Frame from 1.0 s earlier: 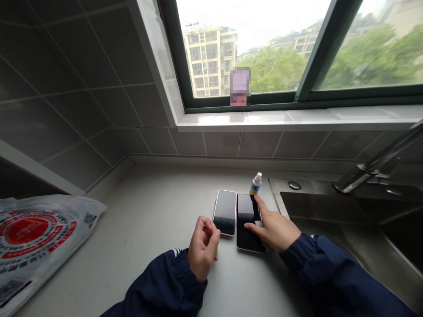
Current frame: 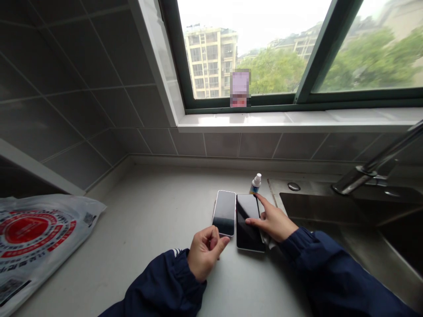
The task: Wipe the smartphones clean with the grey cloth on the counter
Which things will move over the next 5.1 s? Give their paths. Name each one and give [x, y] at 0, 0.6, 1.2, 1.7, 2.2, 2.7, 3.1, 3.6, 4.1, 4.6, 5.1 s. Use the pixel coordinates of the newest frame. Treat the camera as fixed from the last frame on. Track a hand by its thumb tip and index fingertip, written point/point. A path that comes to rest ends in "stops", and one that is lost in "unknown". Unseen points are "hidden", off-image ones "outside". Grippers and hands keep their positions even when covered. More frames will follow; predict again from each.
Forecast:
large black smartphone: [250, 223] [251, 220] [248, 219] [248, 219] [252, 218] [244, 225] [226, 247] [225, 244] [221, 247] [219, 251] [220, 259]
grey cloth: [268, 240] [270, 239] [264, 238] [264, 239] [266, 236] [264, 247] [249, 266] [248, 251] [251, 229] [251, 232] [254, 244]
left hand: [227, 237]/[213, 248] [224, 248]/[216, 246] [225, 233]/[224, 222] [215, 246]/[221, 250] [217, 236]/[222, 243] [211, 225]/[216, 226] [211, 226]/[223, 225] [211, 227]/[231, 224] [210, 224]/[242, 234] [213, 228]/[237, 237] [214, 234]/[240, 246]
right hand: [247, 218]/[254, 193] [248, 216]/[245, 207] [248, 215]/[246, 213] [248, 214]/[246, 213] [252, 211]/[250, 211] [245, 213]/[246, 213] [231, 237]/[230, 237] [240, 222]/[239, 210] [250, 205]/[250, 205] [246, 220]/[248, 217] [266, 245]/[264, 231]

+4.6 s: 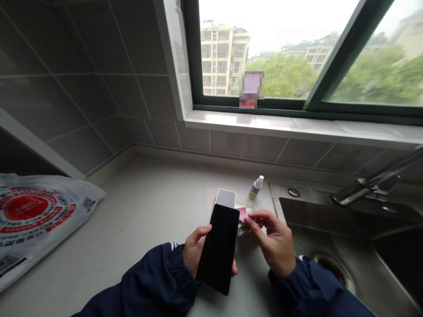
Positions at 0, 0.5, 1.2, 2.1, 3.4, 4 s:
large black smartphone: [219, 247] [220, 254] [219, 247] [221, 243] [228, 255] [227, 249]
grey cloth: [251, 232] [252, 245] [247, 248] [247, 246] [263, 271] [269, 260]
left hand: [213, 225]/[236, 236] [214, 230]/[239, 245] [212, 226]/[237, 243] [214, 224]/[238, 243] [221, 230]/[251, 243] [220, 227]/[248, 237]
right hand: [247, 220]/[249, 217] [265, 246]/[262, 233] [258, 255]/[254, 233] [259, 260]/[254, 248] [278, 275]/[257, 228] [279, 262]/[272, 240]

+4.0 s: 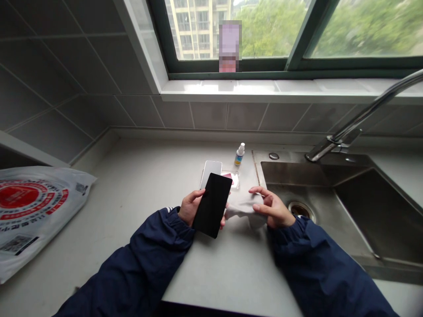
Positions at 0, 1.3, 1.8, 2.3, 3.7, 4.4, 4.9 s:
large black smartphone: [213, 204] [213, 207] [215, 207] [214, 210] [212, 214] [213, 212] [214, 210]
grey cloth: [245, 206] [224, 202] [224, 196] [220, 206] [221, 205] [213, 215] [209, 220]
right hand: [253, 206]/[250, 193] [232, 206]/[234, 206] [226, 214]/[226, 218] [227, 219]/[217, 214] [221, 222]/[212, 202] [208, 251]/[201, 218] [205, 259]/[196, 223]

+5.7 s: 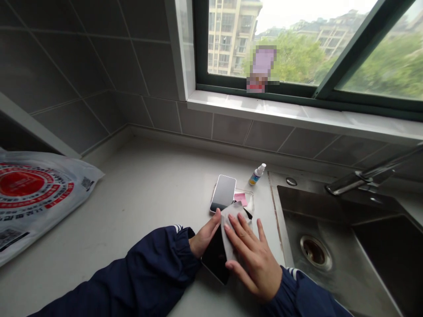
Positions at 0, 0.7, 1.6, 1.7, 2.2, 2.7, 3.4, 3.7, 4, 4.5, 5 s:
grey cloth: [237, 231] [241, 231] [242, 229] [242, 230] [237, 231] [238, 230] [242, 230] [230, 239] [237, 232] [242, 233] [228, 243]
right hand: [229, 260]/[227, 227] [240, 242]/[235, 217] [240, 239]/[238, 213] [240, 239]/[238, 213] [232, 256]/[229, 225] [233, 251]/[228, 224] [240, 244]/[234, 219] [226, 274]/[219, 239] [235, 251]/[229, 225] [239, 241]/[236, 217] [221, 288]/[216, 244]

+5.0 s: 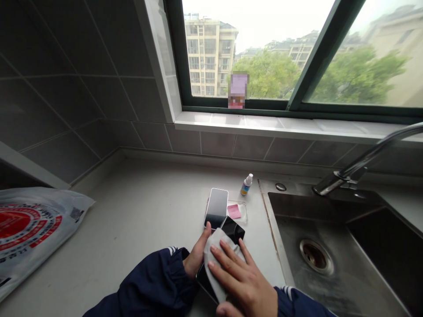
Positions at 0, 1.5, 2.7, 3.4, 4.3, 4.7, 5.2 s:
grey cloth: [222, 260] [222, 264] [228, 263] [214, 275] [234, 261] [231, 263] [205, 279]
left hand: [211, 222]/[239, 240] [211, 223]/[237, 240] [210, 222]/[236, 234] [210, 223]/[232, 246] [211, 222]/[237, 228] [211, 223]/[236, 233] [208, 221]/[239, 241]
right hand: [218, 311]/[210, 263] [220, 293]/[211, 260] [226, 277]/[218, 248] outside/[204, 277] [232, 261]/[227, 235] [227, 272]/[222, 242] [212, 305]/[197, 295]

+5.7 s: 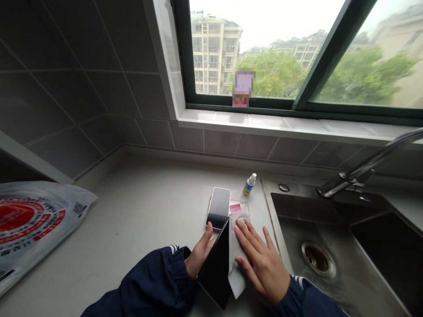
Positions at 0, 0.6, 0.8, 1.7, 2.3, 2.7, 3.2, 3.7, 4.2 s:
large black smartphone: [221, 262] [222, 251] [223, 250] [221, 258] [224, 256] [223, 259] [223, 259] [224, 257] hidden
grey cloth: [241, 251] [218, 275] [223, 268] [236, 243] [224, 256] [236, 248] [232, 246] [231, 243] [240, 239]
left hand: [213, 221]/[241, 229] [208, 218]/[238, 228] [209, 218]/[239, 229] [211, 220]/[238, 225] [214, 223]/[242, 242] [217, 225]/[239, 226] [217, 225]/[241, 230] [218, 225]/[241, 232] unknown
right hand: [241, 256]/[236, 229] outside/[210, 283] outside/[213, 271] [236, 268]/[229, 240] [223, 298]/[216, 258] [236, 262]/[232, 233] [230, 275]/[224, 244] [231, 271]/[223, 242] [241, 262]/[233, 236]

